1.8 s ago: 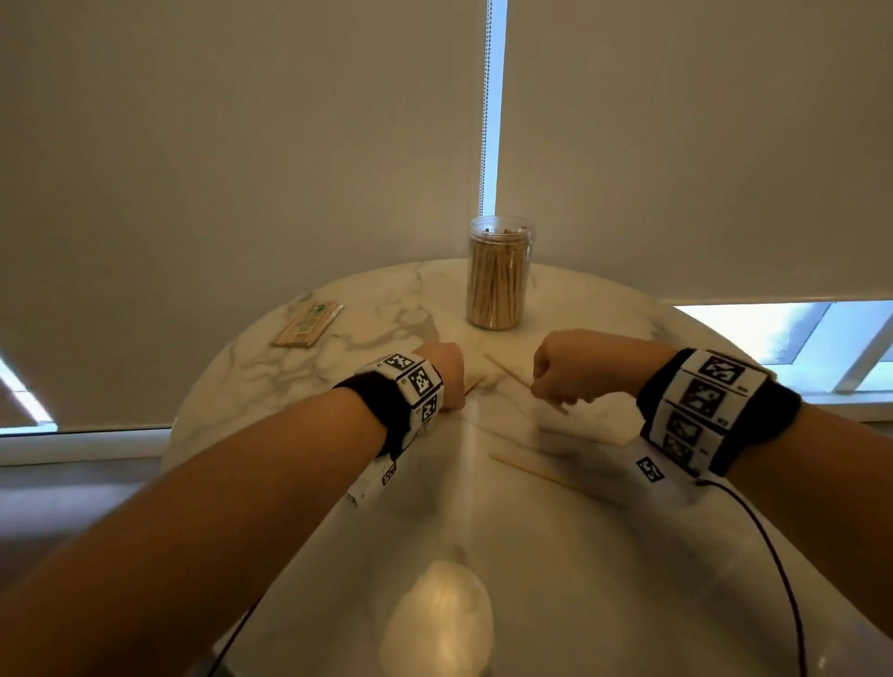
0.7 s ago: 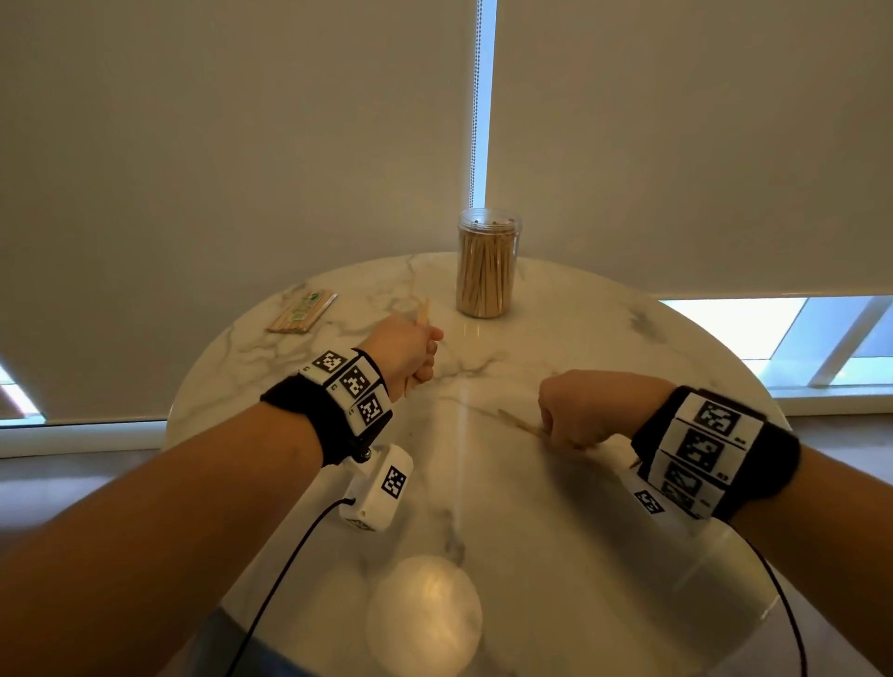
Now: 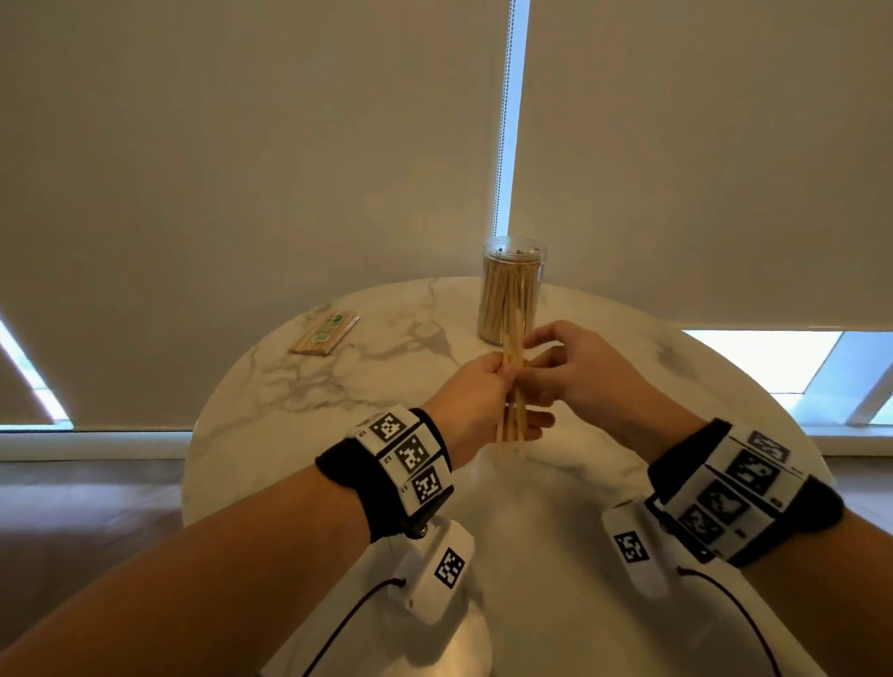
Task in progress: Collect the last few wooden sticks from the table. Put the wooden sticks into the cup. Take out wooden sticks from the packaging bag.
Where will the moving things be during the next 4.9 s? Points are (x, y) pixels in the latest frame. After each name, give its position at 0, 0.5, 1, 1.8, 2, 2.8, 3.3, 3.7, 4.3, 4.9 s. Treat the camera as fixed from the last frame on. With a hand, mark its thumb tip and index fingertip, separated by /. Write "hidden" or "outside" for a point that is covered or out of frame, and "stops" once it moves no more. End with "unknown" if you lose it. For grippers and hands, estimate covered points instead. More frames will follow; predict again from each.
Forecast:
small bunch of wooden sticks: (513, 382) (494, 420) (455, 333) (491, 360) (510, 313) (507, 237) hidden hidden hidden hidden
clear plastic packaging bag: (324, 332) (324, 332) (324, 332) (324, 332) (324, 332) (324, 332) (324, 332) (324, 332) (347, 335) (460, 246)
thick bundle of wooden sticks: (324, 332) (324, 332) (324, 332) (324, 332) (324, 332) (324, 332) (324, 332) (324, 332) (347, 335) (460, 246)
left hand: (511, 363)/(536, 370) (515, 368)/(534, 393) (458, 318)/(477, 327) (459, 337)/(467, 361) (461, 306)/(477, 338) (539, 280)/(498, 244) (538, 281)/(495, 245) (509, 275)/(459, 250) (346, 352)/(331, 346) (429, 198)/(430, 188)
right hand: (513, 368)/(523, 349) (512, 344)/(496, 355) (478, 388)/(471, 402) (516, 351)/(508, 365) (546, 301)/(531, 308) (516, 211)/(514, 218) (498, 234)/(502, 244) (499, 235)/(512, 254) (464, 316)/(467, 331) (502, 253)/(494, 242)

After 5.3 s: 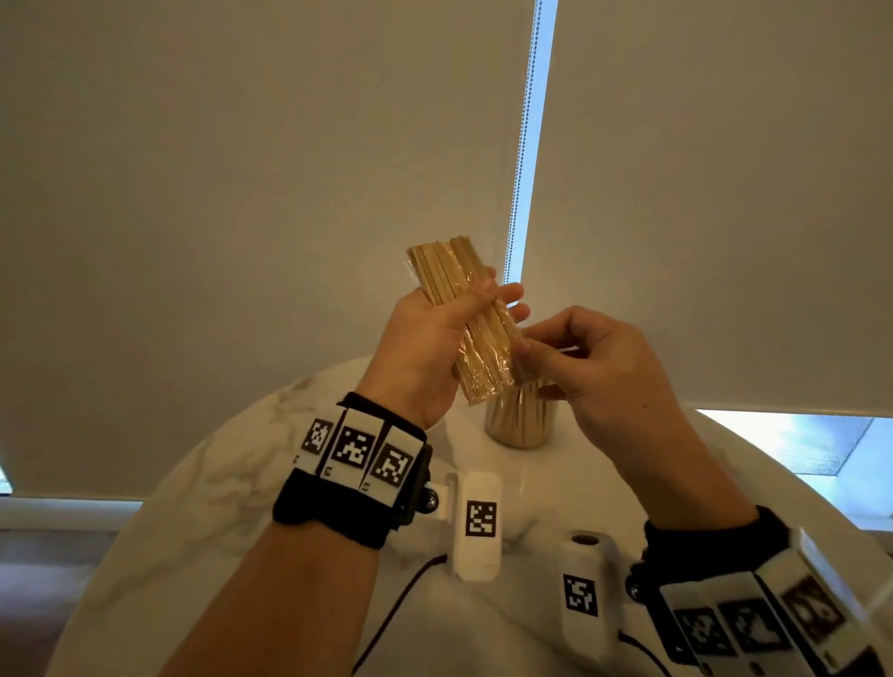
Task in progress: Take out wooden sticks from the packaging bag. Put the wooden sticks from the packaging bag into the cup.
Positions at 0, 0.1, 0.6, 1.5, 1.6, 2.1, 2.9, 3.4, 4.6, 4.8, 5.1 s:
clear plastic packaging bag: (469, 318) (470, 322) (423, 343) (441, 289) (433, 282) (478, 302) (473, 299) (445, 408) (528, 467) stops
thick bundle of wooden sticks: (469, 318) (470, 322) (423, 337) (488, 389) (489, 391) (500, 384) (539, 374) (599, 356) (561, 388) (558, 374) (554, 368)
left hand: (491, 286)/(494, 279) (491, 290)/(492, 284) (431, 306)/(435, 302) (441, 256)/(454, 251) (438, 268)/(442, 246) (458, 267)/(477, 261) (428, 281)/(454, 284) (407, 377)/(414, 379) (562, 354)/(565, 372) (542, 343)/(538, 360) (541, 336)/(544, 349)
right hand: (519, 334)/(520, 340) (521, 334)/(528, 344) (495, 390)/(470, 403) (510, 412)/(481, 413) (508, 410)/(480, 417) (522, 384)/(500, 426) (560, 371)/(538, 413) (622, 372)/(613, 401) (617, 343)/(610, 390) (615, 330)/(606, 382) (606, 327)/(611, 385)

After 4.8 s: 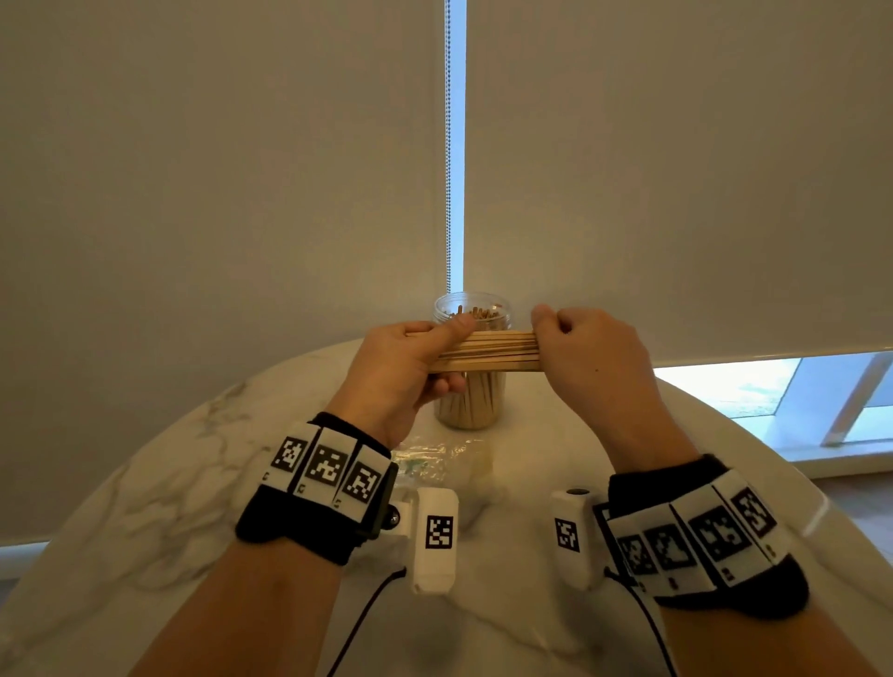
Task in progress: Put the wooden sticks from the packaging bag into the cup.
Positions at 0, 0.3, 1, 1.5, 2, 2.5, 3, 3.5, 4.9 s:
thick bundle of wooden sticks: (491, 350) (485, 345) (436, 346) (545, 310) (483, 296) (473, 296) (472, 310) (471, 312) (468, 323)
left hand: (471, 319)/(471, 338) (468, 312)/(475, 325) (434, 297)/(424, 337) (403, 312)/(411, 322) (529, 327)/(431, 285) (511, 339)/(438, 295) (514, 341)/(446, 295) (515, 341)/(448, 300) (511, 346)/(443, 302)
right hand: (544, 299)/(542, 353) (534, 295)/(542, 356) (449, 310)/(468, 338) (580, 284)/(579, 338) (473, 262)/(508, 276) (452, 274)/(484, 261) (448, 293)/(466, 285) (464, 262)/(451, 266) (439, 295)/(454, 281)

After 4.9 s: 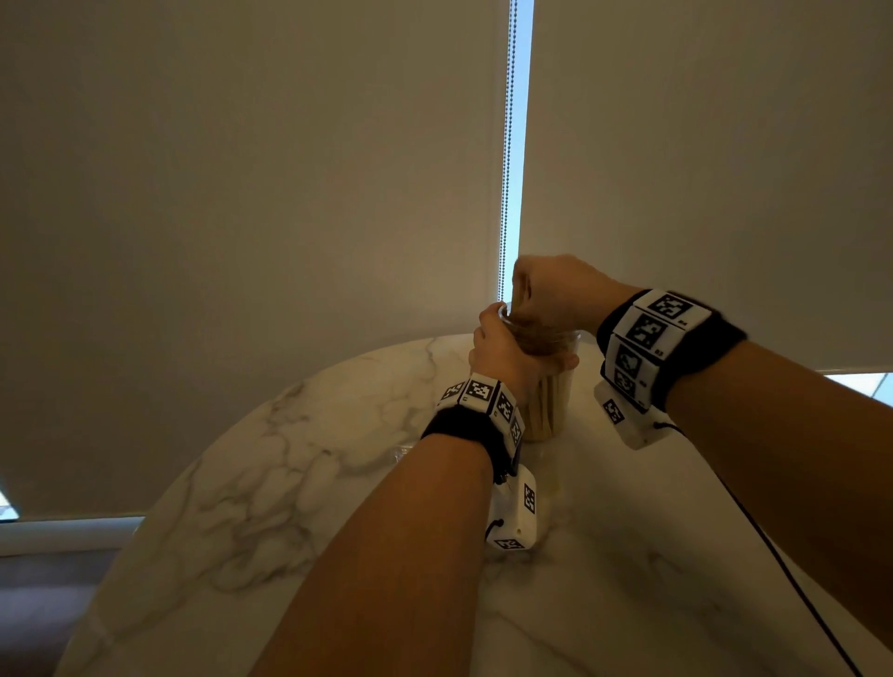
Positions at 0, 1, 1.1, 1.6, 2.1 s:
right hand: (504, 302)/(519, 288) (514, 295)/(520, 292) (524, 292)/(524, 260) (523, 309)/(523, 316) (520, 307)/(524, 313)

